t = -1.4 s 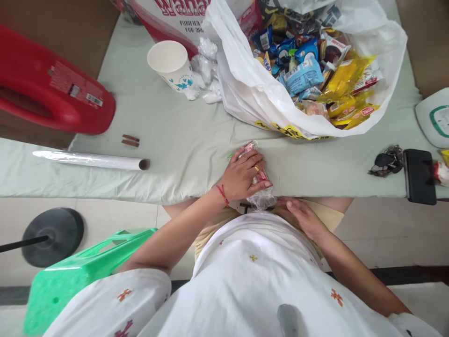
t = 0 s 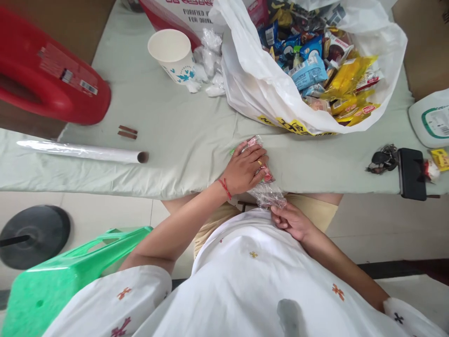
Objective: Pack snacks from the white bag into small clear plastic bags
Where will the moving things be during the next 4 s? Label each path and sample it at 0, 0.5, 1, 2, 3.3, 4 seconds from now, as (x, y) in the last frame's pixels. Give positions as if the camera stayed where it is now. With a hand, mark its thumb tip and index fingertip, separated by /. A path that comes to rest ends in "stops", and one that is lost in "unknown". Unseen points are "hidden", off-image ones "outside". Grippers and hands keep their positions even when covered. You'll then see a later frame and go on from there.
small clear plastic bag of snacks: (264, 176) (263, 177) (263, 176) (263, 178) (252, 170) (253, 162)
left hand: (267, 170)/(271, 161) (267, 170)/(271, 161) (267, 169)/(270, 161) (268, 169)/(270, 161) (264, 171)/(271, 154) (251, 162)/(265, 155)
right hand: (273, 208)/(271, 204) (270, 212)/(271, 222) (263, 205)/(269, 219) (261, 217)/(268, 225) (252, 164)/(261, 170) (276, 161)/(270, 156)

